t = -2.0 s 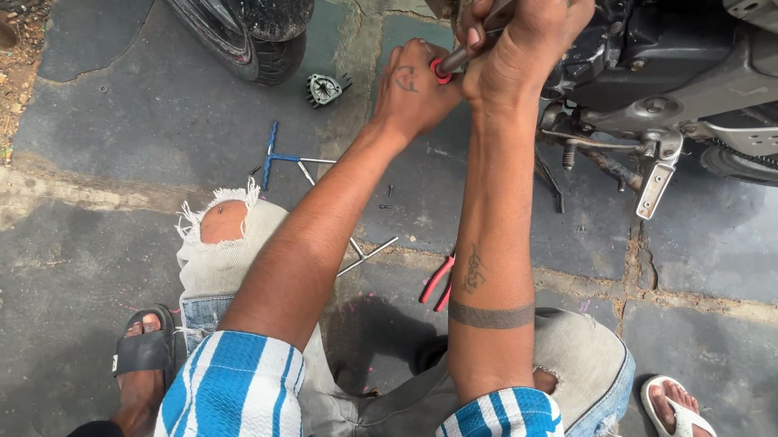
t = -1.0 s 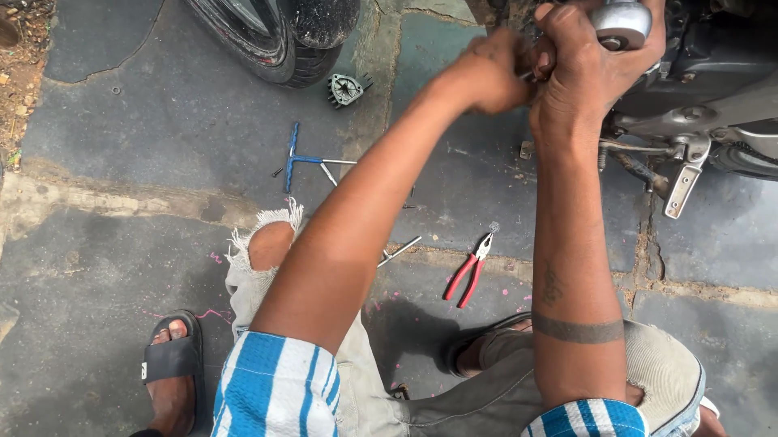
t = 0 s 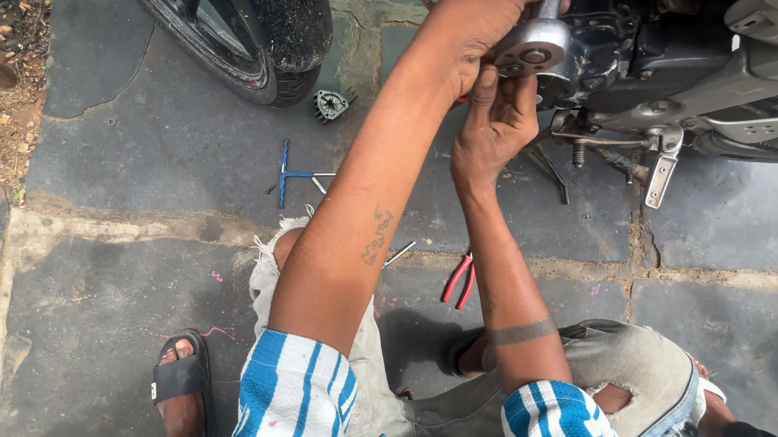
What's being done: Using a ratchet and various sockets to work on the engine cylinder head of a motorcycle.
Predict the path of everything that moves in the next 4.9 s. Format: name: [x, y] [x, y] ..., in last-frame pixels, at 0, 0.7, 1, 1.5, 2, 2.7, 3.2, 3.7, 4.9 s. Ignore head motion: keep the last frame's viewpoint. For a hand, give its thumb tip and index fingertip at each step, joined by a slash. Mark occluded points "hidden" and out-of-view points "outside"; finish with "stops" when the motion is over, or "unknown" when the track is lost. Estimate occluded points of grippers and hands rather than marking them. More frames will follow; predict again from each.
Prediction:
ratchet wrench with red-black handle and socket extension: [525, 58] [560, 43] [578, 28] [545, 46] [473, 72] [676, 40] [665, 72] [655, 81] [636, 101]
left hand: outside/[540, 12] [465, 50]/[472, 59] [510, 10]/[517, 23] outside outside outside outside outside/[626, 6] [595, 4]/[594, 27]
right hand: [486, 74]/[501, 48] [529, 74]/[525, 50] [500, 59]/[506, 58] [470, 63]/[496, 66] [459, 71]/[505, 50] [569, 78]/[654, 0] [661, 98]/[731, 61] [701, 88]/[732, 117] [604, 94]/[626, 112]

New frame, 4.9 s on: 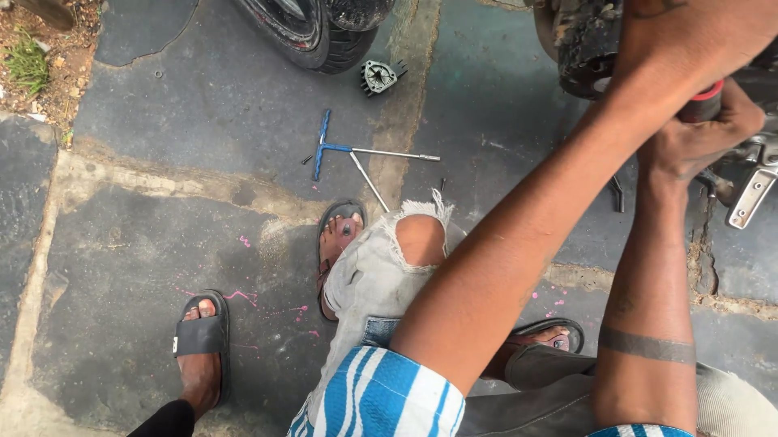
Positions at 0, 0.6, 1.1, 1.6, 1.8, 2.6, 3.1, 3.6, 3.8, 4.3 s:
ratchet wrench with red-black handle and socket extension: [703, 92] [719, 55] [682, 72] [679, 63] [659, 81] [649, 82] [646, 82] stops
right hand: [662, 83]/[685, 107] [684, 66]/[687, 106] [653, 59]/[665, 95] [646, 65]/[650, 102] [621, 67]/[628, 93] [618, 72]/[616, 113] [619, 73]/[610, 112] [608, 72]/[603, 111] [597, 76]/[595, 102] [596, 75]/[599, 98]

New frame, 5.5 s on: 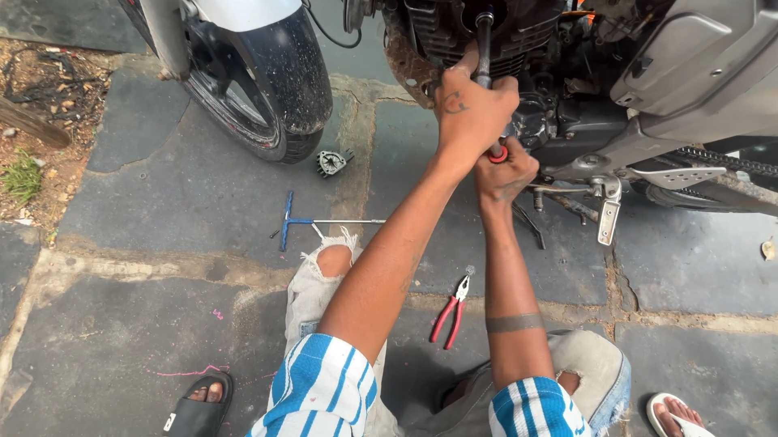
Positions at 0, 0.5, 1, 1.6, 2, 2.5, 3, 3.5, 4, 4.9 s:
ratchet wrench with red-black handle and socket extension: [495, 141] [478, 127] [487, 142] [494, 140] [480, 141] [476, 117] [489, 151] [494, 153] [404, 192] [369, 169]
left hand: [504, 85]/[490, 47] [493, 85]/[482, 50] [498, 85]/[490, 47] [501, 80]/[483, 36] [493, 87]/[477, 47] [494, 100]/[476, 57] [499, 93]/[483, 44] [498, 99]/[478, 53] [380, 119]/[377, 131] [353, 97]/[348, 105]
right hand: [489, 138]/[497, 157] [458, 141]/[465, 154] [474, 135]/[483, 154] [493, 136]/[497, 154] [465, 142]/[476, 161] [439, 148]/[451, 161] [484, 144]/[492, 163] [493, 150]/[503, 164] [411, 218]/[419, 163] [434, 81]/[479, 32]

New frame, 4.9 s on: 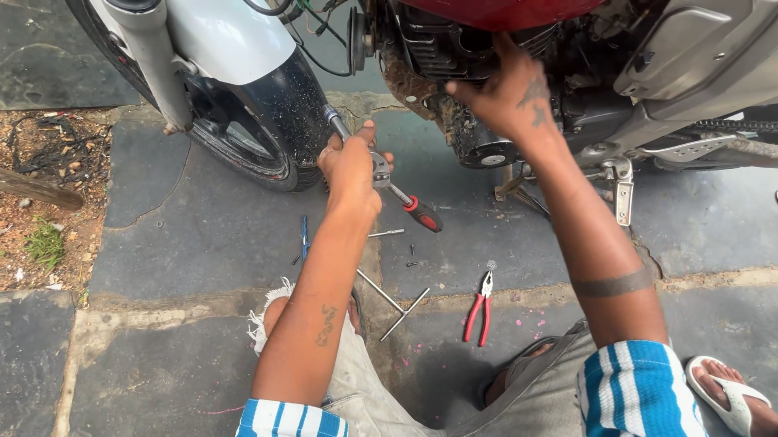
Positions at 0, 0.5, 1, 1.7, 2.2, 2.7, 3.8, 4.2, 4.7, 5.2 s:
ratchet wrench with red-black handle and socket extension: [396, 191] [398, 193] [396, 193] [398, 195] [395, 193] [499, 178] [539, 111] [528, 99] [507, 103] [555, 101]
left hand: [370, 123]/[365, 131] [376, 125]/[365, 128] [375, 124]/[359, 127] [383, 123]/[364, 125] [389, 127]/[364, 128] [465, 109]/[467, 110] [464, 84]/[483, 62] [460, 87]/[478, 61] [447, 84]/[465, 69] [472, 78]/[470, 80]
right hand: [448, 91]/[488, 33] [414, 78]/[496, 19] [405, 51]/[450, 32] [518, 70]/[506, 44] [492, 60]/[486, 48] [490, 210]/[512, 192] [570, 116]/[634, 80] [592, 32]/[620, 28] [590, 27]/[629, 2] [618, 61]/[709, 57]

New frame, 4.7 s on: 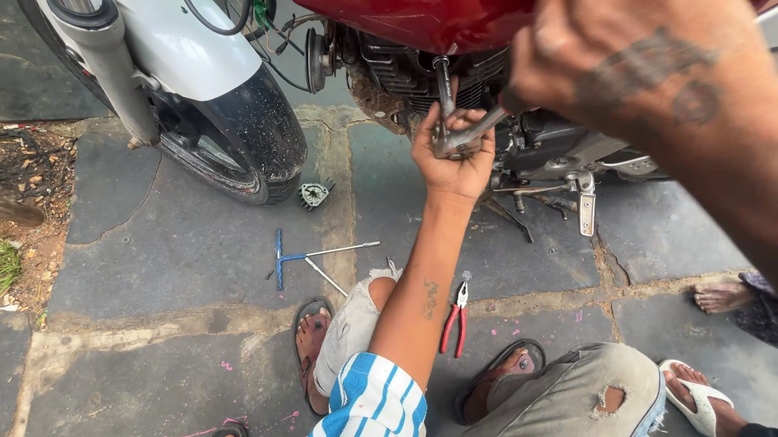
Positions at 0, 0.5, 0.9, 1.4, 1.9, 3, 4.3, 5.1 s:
ratchet wrench with red-black handle and socket extension: [489, 121] [535, 120] [529, 151] [508, 165] [517, 150] [498, 161] [478, 153] [403, 223]
left hand: [430, 100]/[448, 85] [454, 94]/[453, 97] [475, 92]/[470, 68] [492, 96]/[480, 70] [515, 119]/[475, 67] [514, 116]/[479, 65] [518, 147]/[468, 100] [387, 167]/[374, 168]
right hand: [566, 54]/[603, 33] [594, 84]/[679, 83] [546, 139]/[596, 161] [511, 162]/[530, 183] [531, 155]/[544, 160] [485, 163]/[500, 179] [450, 178]/[461, 158] [436, 116]/[460, 57]

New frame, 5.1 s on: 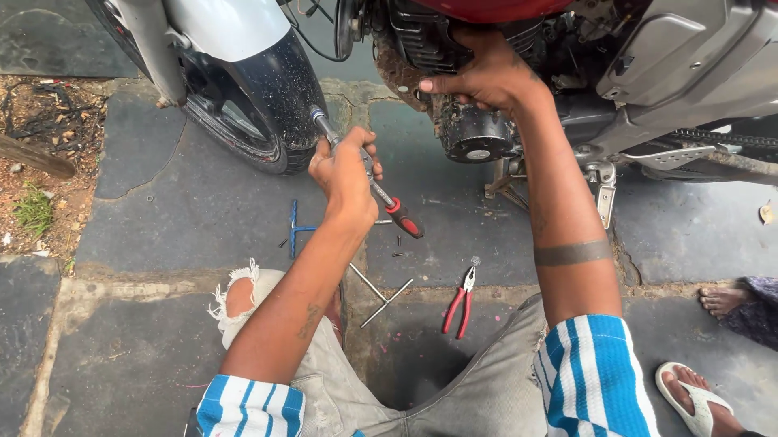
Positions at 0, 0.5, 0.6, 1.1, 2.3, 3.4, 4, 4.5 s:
ratchet wrench with red-black handle and socket extension: [379, 192] [395, 198] [401, 198] [443, 198] [428, 196] [437, 210] [443, 226] [442, 225]
left hand: [367, 133]/[356, 134] [386, 137]/[376, 142] [395, 135]/[383, 141] [440, 138]/[431, 143] [428, 145]/[418, 151] [444, 156]/[431, 165] [450, 168]/[432, 180] [442, 165]/[421, 179]
right hand: [424, 90]/[455, 36] [426, 87]/[468, 39] [428, 89]/[467, 43] [434, 107]/[460, 54] [416, 108]/[434, 60] [435, 85]/[439, 54] [467, 211]/[465, 197] [453, 164]/[460, 145]

